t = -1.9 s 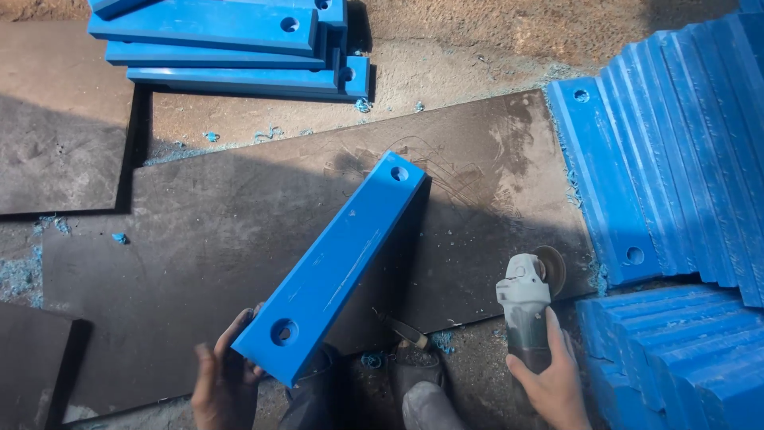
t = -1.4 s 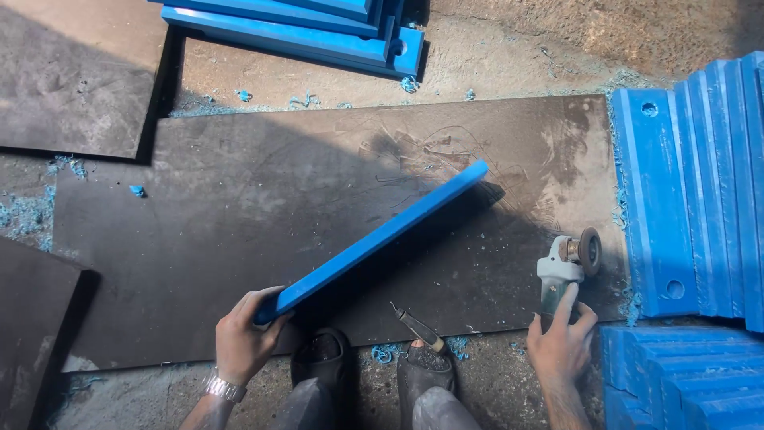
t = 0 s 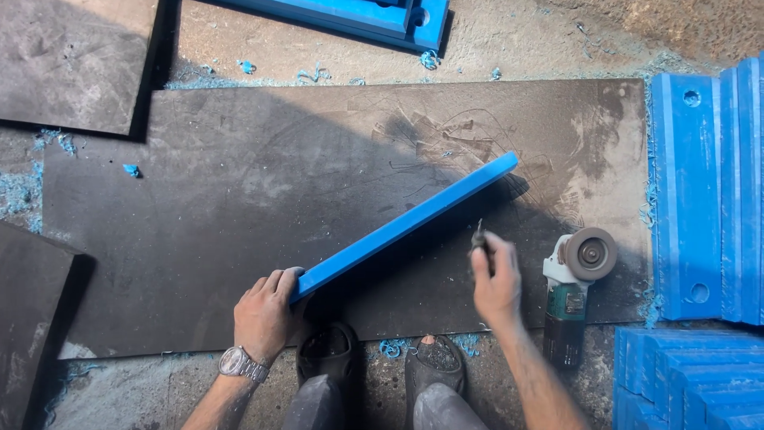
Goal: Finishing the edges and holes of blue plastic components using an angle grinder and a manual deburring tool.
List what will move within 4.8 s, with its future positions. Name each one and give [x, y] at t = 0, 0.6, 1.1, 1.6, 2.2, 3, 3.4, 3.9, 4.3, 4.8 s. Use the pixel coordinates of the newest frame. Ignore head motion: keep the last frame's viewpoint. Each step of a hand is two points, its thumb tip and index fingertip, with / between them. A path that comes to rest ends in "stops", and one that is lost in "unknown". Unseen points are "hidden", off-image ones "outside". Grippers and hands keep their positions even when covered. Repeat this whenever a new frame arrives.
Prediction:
blue plastic plate with two holes: [403, 226] [411, 227] [412, 225] [397, 236] [399, 236] [404, 227] [419, 221] [425, 217] [398, 214] [394, 217]
manual deburring tool: [482, 245] [505, 200] [413, 252] [511, 193] [511, 193] [421, 239] [331, 295] [364, 303] [403, 303] [404, 293]
left hand: [298, 307]/[299, 275] [297, 298]/[303, 273] [294, 299]/[299, 273] [280, 314]/[278, 280] [279, 309]/[283, 280] [281, 301]/[281, 275] [280, 300]/[283, 273] [284, 301]/[268, 278] [268, 280]/[270, 270] [288, 291]/[273, 267]
right hand: [473, 255]/[479, 240] [500, 207]/[510, 186] [417, 257]/[419, 235] [506, 201]/[517, 181] [506, 200]/[517, 178] [415, 249]/[423, 226] [329, 303]/[329, 276] [351, 310]/[348, 290] [398, 310]/[398, 298] [397, 293]/[396, 290]

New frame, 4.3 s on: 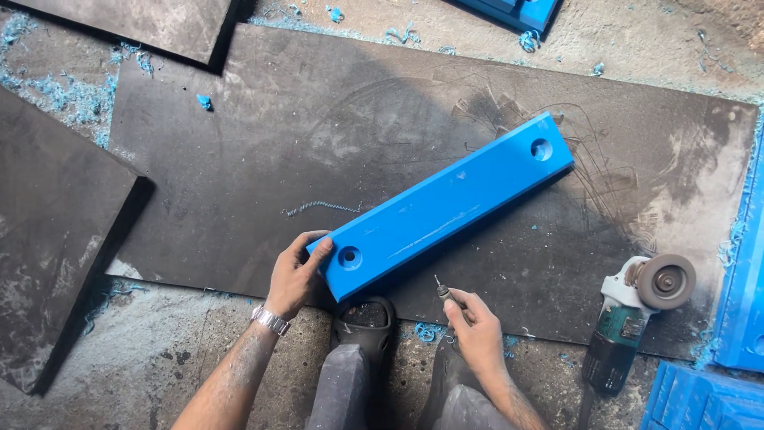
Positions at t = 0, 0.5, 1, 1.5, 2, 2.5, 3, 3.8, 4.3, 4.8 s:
blue plastic plate with two holes: [444, 205] [440, 208] [401, 243] outside outside outside outside outside outside hidden
blue plastic plate with two holes: [747, 275] [747, 275] [747, 275] [747, 275] [747, 275] [747, 275] outside outside [414, 250] [389, 248]
manual deburring tool: [449, 299] [453, 289] [531, 244] [627, 54] [537, 359] outside [752, 337] outside [488, 334] [527, 253]
left hand: [332, 246]/[331, 236] [346, 261]/[332, 233] [305, 298]/[306, 258] outside [444, 266]/[445, 247] [631, 377]/[617, 341] [481, 295]/[471, 282] [458, 295]/[456, 283] [400, 275]/[401, 233] [397, 278]/[414, 213]
right hand: [447, 305]/[447, 293] [450, 288]/[446, 285] [521, 220]/[520, 223] [600, 46]/[583, 49] [516, 351]/[518, 356] outside [723, 344]/outside [742, 294]/outside [498, 336]/[502, 304] [530, 269]/[538, 252]

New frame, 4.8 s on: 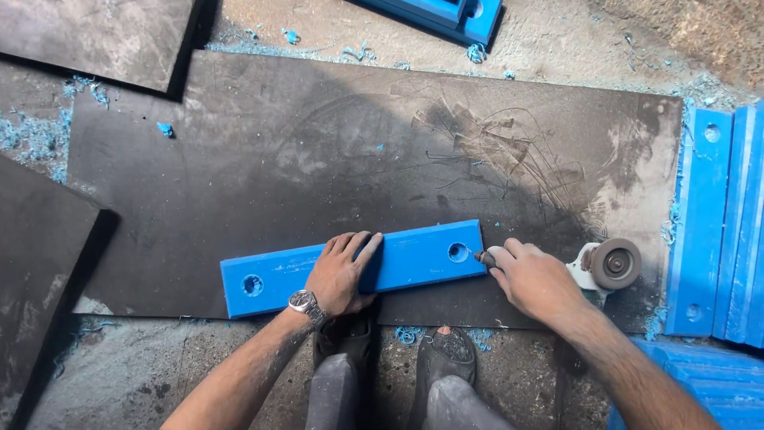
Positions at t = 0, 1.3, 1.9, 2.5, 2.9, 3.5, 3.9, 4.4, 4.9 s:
blue plastic plate with two holes: [356, 269] [375, 257] [378, 257] [376, 256] [373, 258] [401, 244] [493, 217] stops
manual deburring tool: [488, 259] [503, 241] [499, 234] [487, 274] [527, 241] [446, 291] [430, 245] [399, 227] [422, 242]
left hand: [369, 296]/[378, 231] [395, 290]/[400, 223] [397, 290]/[401, 223] [398, 288]/[403, 222] [391, 290]/[394, 227] [312, 287]/[290, 228] [385, 275]/[374, 207] stops
right hand: [492, 274]/[497, 257] [499, 247]/[520, 250] [496, 234]/[517, 235] [478, 258]/[484, 283] [520, 221]/[500, 232] [450, 279]/[433, 277] [426, 253]/[424, 234] [404, 231]/[412, 224] [419, 245]/[437, 250]

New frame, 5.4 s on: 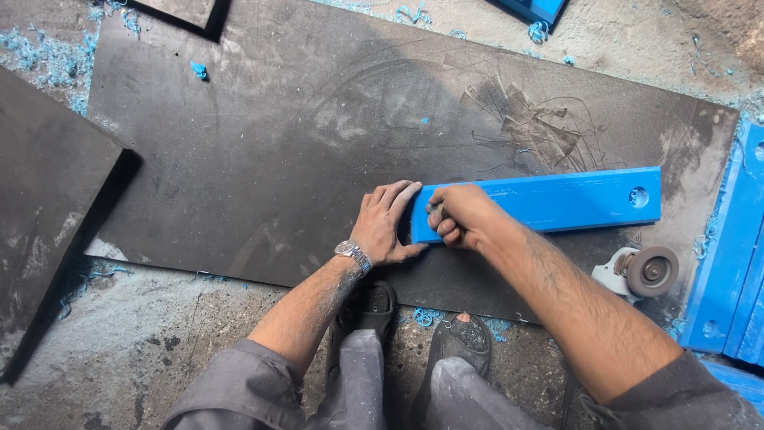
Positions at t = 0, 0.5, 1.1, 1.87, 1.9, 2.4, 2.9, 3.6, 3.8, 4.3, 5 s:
blue plastic plate with two holes: [537, 204] [540, 207] [546, 210] [546, 213] [546, 215] [541, 214] [497, 202] [473, 216] [470, 216] [467, 214] [463, 214]
angle grinder: [623, 293] [623, 293] [623, 293] [623, 293] [623, 293] [623, 316] [654, 350] [685, 338] [681, 334] [681, 325] [639, 317]
manual deburring tool: [437, 216] [483, 276] [457, 315] [472, 314] stops
left hand: [420, 249]/[417, 182] [426, 255]/[422, 184] [437, 247]/[440, 216] [471, 253]/[495, 223] [471, 241]/[488, 205] [454, 264]/[494, 205] [416, 227]/[431, 190] [397, 214]/[409, 193] stops
right hand: [434, 203]/[435, 216] [481, 285]/[471, 281] [465, 314]/[472, 297] [534, 345]/[567, 333] [543, 348]/[584, 340] [568, 329]/[617, 339] [626, 381]/[590, 338] [650, 348]/[631, 325] [644, 341]/[631, 320] [637, 335]/[629, 313] [586, 328]/[576, 302]

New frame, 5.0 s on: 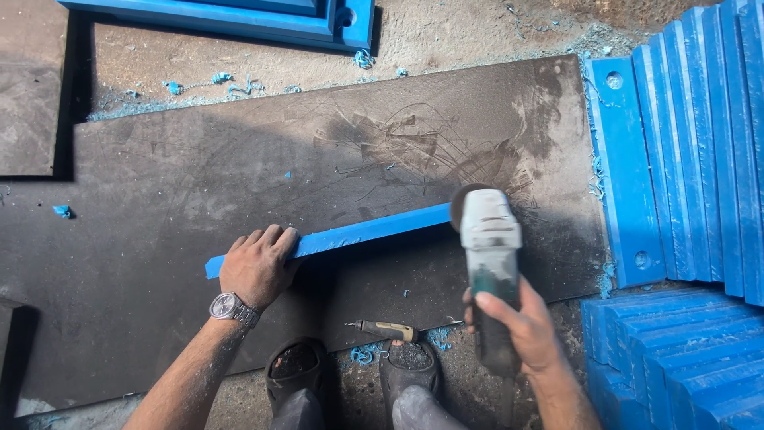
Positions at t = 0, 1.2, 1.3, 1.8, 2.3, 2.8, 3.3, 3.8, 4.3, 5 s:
blue plastic plate with two holes: [358, 234] [364, 232] [363, 229] [367, 231] [443, 218] [434, 217] [430, 221] [427, 218] stops
angle grinder: [492, 275] [463, 297] [437, 299] [592, 279] [540, 277] [410, 298] [510, 275] [445, 296] [353, 311] [336, 312]
left hand: [292, 262]/[292, 235] [295, 261]/[296, 234] [294, 262]/[295, 234] [299, 260]/[303, 232] [318, 261]/[325, 231] [306, 266]/[312, 233] [308, 261]/[311, 232] [301, 264]/[309, 233] [301, 261]/[306, 234] [298, 261]/[300, 235]
right hand: [482, 298]/[478, 275] [469, 319]/[452, 295] [445, 317]/[430, 297] [593, 294]/[565, 274] [541, 282]/[524, 274] [414, 312]/[415, 292] [503, 278]/[493, 271] [441, 310]/[435, 297] [358, 331]/[367, 304] [335, 328]/[340, 305]

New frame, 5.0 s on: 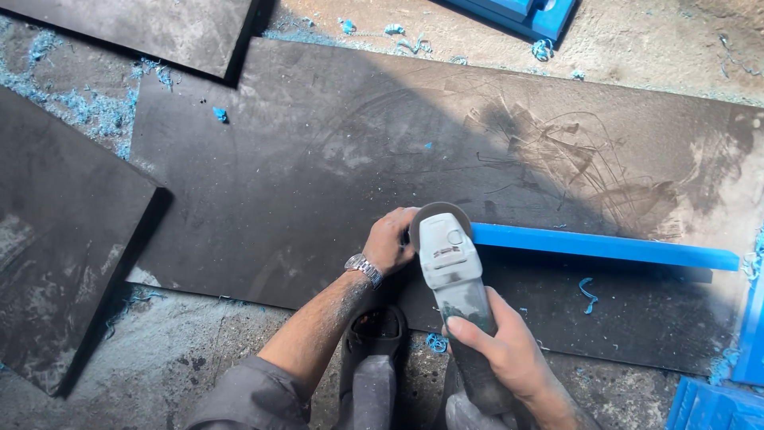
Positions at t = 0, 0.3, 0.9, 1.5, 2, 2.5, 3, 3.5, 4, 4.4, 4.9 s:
blue plastic plate with two holes: [573, 244] [571, 245] [564, 243] [566, 252] [588, 222] outside outside outside outside outside outside
angle grinder: [461, 305] [531, 318] [473, 312] [757, 353] outside outside outside outside outside outside outside
left hand: [414, 239]/[427, 215] [413, 239]/[432, 213] [426, 242]/[429, 214] [421, 243]/[442, 217] [437, 218]/[439, 182] outside outside outside outside outside outside
right hand: [460, 320]/[457, 298] [522, 340]/[512, 319] [485, 333]/[465, 309] outside/[716, 339] outside/[752, 375] outside outside outside outside outside outside

